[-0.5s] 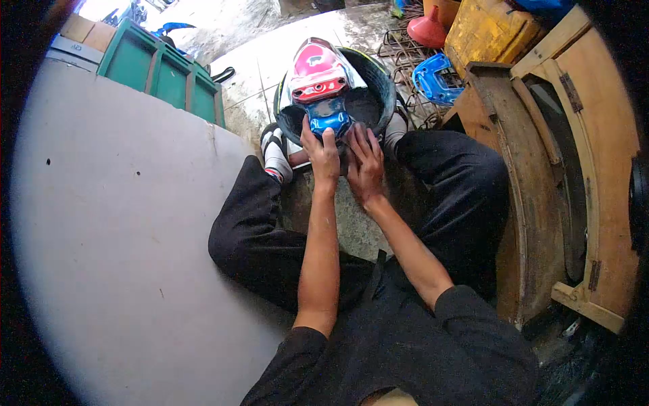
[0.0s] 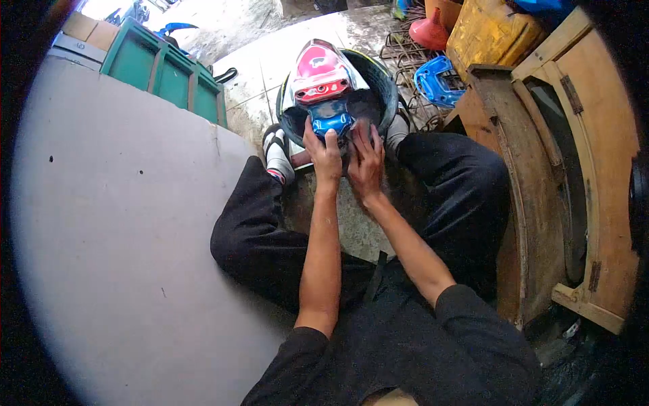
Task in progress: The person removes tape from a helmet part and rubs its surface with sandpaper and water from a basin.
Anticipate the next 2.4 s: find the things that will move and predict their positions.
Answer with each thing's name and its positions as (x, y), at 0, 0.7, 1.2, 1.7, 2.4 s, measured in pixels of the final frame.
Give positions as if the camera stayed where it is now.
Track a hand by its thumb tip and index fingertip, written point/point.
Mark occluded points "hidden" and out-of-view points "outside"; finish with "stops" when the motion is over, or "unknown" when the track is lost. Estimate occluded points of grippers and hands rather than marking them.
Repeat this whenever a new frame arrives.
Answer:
small piece of dark sandpaper: (357, 129) (357, 132) (351, 108) (356, 124) (357, 118)
right hand: (352, 147)/(354, 125) (352, 150)/(355, 129) (346, 125)/(347, 105) (352, 149)/(354, 129) (352, 135)/(353, 116)

